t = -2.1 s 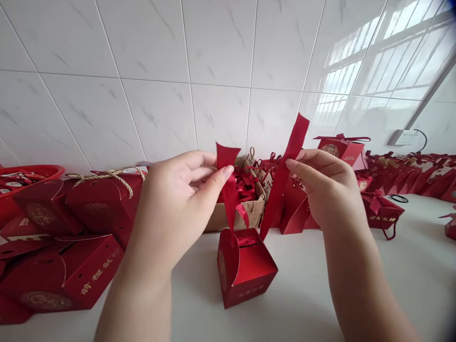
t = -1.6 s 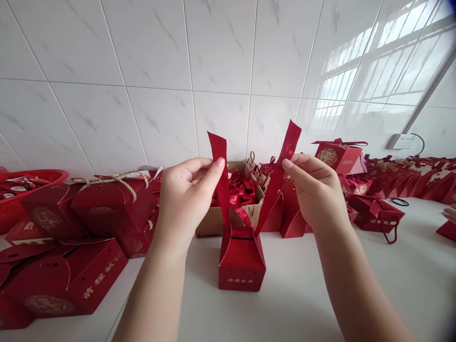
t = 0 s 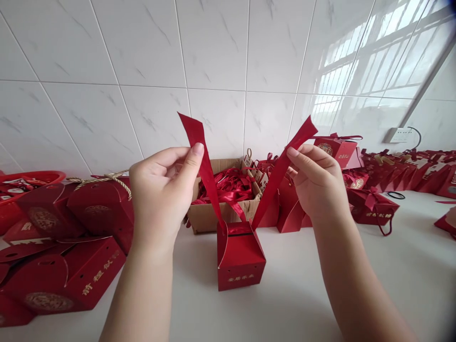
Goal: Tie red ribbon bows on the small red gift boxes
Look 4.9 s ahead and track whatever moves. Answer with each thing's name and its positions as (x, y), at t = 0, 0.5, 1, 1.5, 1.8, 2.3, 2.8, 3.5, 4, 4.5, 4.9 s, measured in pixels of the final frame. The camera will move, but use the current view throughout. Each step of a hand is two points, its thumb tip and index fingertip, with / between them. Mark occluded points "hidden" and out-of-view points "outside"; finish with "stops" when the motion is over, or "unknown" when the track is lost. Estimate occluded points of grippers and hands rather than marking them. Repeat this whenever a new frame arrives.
red satin ribbon: (266, 198) (267, 193) (269, 193) (264, 162) (266, 172) (259, 175) (252, 193) (247, 195) (250, 195) (249, 233) (244, 237)
left hand: (206, 146)/(205, 168) (211, 150)/(211, 166) (216, 153)/(220, 163) (266, 173)/(264, 184) (270, 177)/(265, 185) (260, 175)/(250, 176) (252, 189)/(254, 199) (252, 176)/(231, 209) (225, 212)/(221, 196) (167, 263)/(170, 246) (155, 290)/(162, 282)
right hand: (290, 151)/(292, 155) (288, 153)/(289, 155) (286, 152)/(289, 156) (269, 166)/(266, 168) (269, 173)/(261, 175) (262, 175)/(253, 172) (267, 184)/(265, 192) (258, 184)/(248, 185) (289, 179)/(294, 195) (315, 230)/(329, 245) (311, 255)/(315, 264)

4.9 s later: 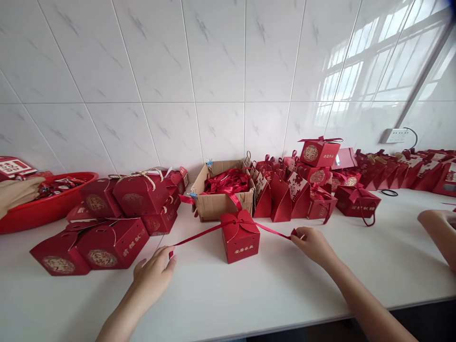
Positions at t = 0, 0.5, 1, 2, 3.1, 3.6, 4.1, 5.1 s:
small red gift box: (241, 238) (242, 238) (243, 238) (243, 238) (243, 239) (245, 239) (254, 242) (254, 249)
red satin ribbon: (239, 221) (239, 219) (241, 222) (242, 222) (241, 225) (243, 224) (254, 222) (255, 217)
left hand: (172, 255)/(177, 253) (227, 217)/(228, 216) (236, 225)/(236, 221) (230, 223)/(226, 222) (231, 227)/(229, 227) (235, 226)/(233, 227) (242, 229)/(234, 218) (260, 210)/(257, 211)
right hand: (293, 236)/(296, 243) (247, 225)/(241, 207) (248, 236)/(243, 211) (252, 224)/(261, 234) (257, 228)/(269, 234) (260, 219)/(263, 229) (263, 212)/(259, 217) (255, 217)/(256, 214)

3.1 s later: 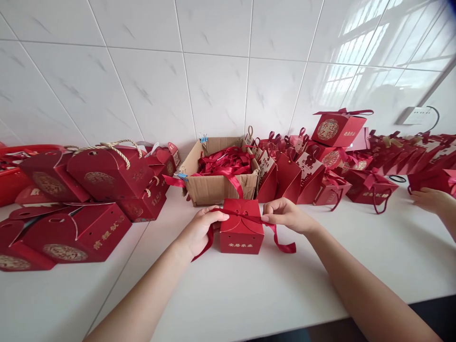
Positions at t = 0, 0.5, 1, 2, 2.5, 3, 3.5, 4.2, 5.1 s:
small red gift box: (242, 229) (245, 229) (255, 233) (253, 241) stops
red satin ribbon: (242, 215) (245, 213) (259, 212) (262, 207) (252, 208) (250, 210) (249, 209) (260, 202) (244, 213)
left hand: (229, 216)/(226, 216) (233, 216)/(231, 216) (243, 220)/(232, 206) (269, 199)/(265, 199) (241, 205)/(238, 221) (241, 212)/(236, 223) (239, 204)/(238, 219) (250, 190)/(252, 191) (234, 195)/(240, 205)
right hand: (262, 219)/(275, 225) (267, 209)/(269, 220) (273, 201)/(266, 206) (262, 207)/(262, 203) (262, 206)/(263, 215) (263, 202)/(265, 213) (255, 207)/(256, 212) (257, 212)/(259, 225) (253, 214)/(255, 232)

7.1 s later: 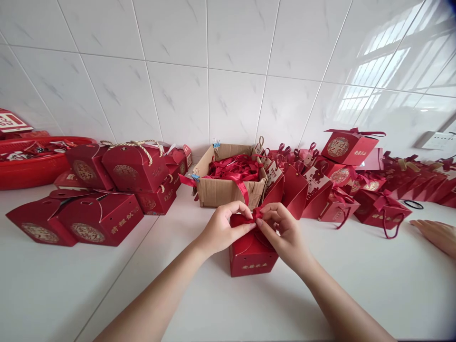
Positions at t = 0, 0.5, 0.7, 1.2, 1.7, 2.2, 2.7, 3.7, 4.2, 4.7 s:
red satin ribbon: (256, 216) (252, 221) (252, 219) (253, 218) (253, 217) (257, 217) (259, 221) (260, 239) (254, 240) (252, 241)
left hand: (256, 222)/(251, 221) (251, 223)/(250, 222) (249, 222)/(249, 222) (252, 222)/(250, 218) (248, 222)/(248, 204) (257, 223)/(256, 218) (254, 220)/(255, 220) (251, 227)/(257, 231) (251, 219)/(251, 224) (251, 230)/(251, 235)
right hand: (259, 219)/(262, 217) (254, 226)/(250, 221) (255, 225)/(252, 227) (258, 218)/(254, 228) (257, 220)/(255, 234) (259, 217)/(255, 225) (264, 216)/(260, 213) (273, 225)/(253, 235) (270, 234)/(251, 240) (268, 238)/(251, 243)

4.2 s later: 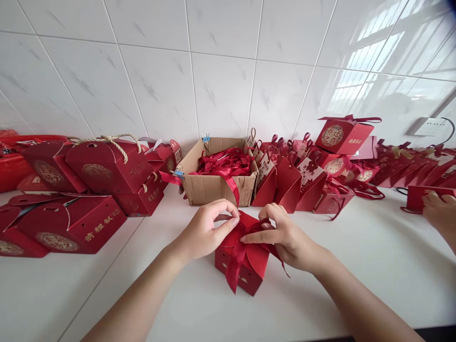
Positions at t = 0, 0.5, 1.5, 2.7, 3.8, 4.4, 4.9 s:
red satin ribbon: (242, 241) (240, 242) (240, 243) (240, 244) (242, 246) (248, 240) (257, 236)
left hand: (239, 218)/(239, 224) (239, 230)/(239, 236) (242, 216)/(238, 233) (243, 223)/(229, 229) (243, 217)/(228, 224) (243, 216)/(228, 223) (256, 225)/(224, 233)
right hand: (260, 233)/(240, 241) (258, 238)/(240, 244) (259, 240)/(239, 246) (260, 243)/(240, 247) (259, 246)/(236, 247) (267, 235)/(244, 244) (268, 217)/(269, 212)

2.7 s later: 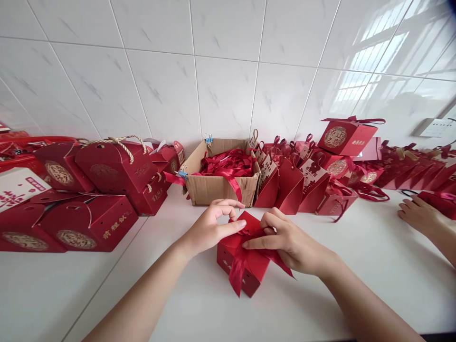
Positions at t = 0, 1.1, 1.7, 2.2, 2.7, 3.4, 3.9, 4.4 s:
red satin ribbon: (243, 244) (244, 246) (250, 241) (260, 236) (260, 239) (256, 234) stops
left hand: (246, 223)/(232, 229) (246, 217)/(231, 224) (245, 216)/(231, 223) (259, 226)/(227, 232) (259, 233)/(229, 231) (254, 220)/(232, 231) (236, 198)/(229, 225) (231, 196)/(230, 224)
right hand: (263, 244)/(242, 246) (261, 246)/(239, 247) (270, 235)/(247, 243) (270, 218)/(272, 213) (269, 213)/(278, 218) (270, 211)/(272, 211) (273, 212)/(271, 213) (311, 213)/(306, 252)

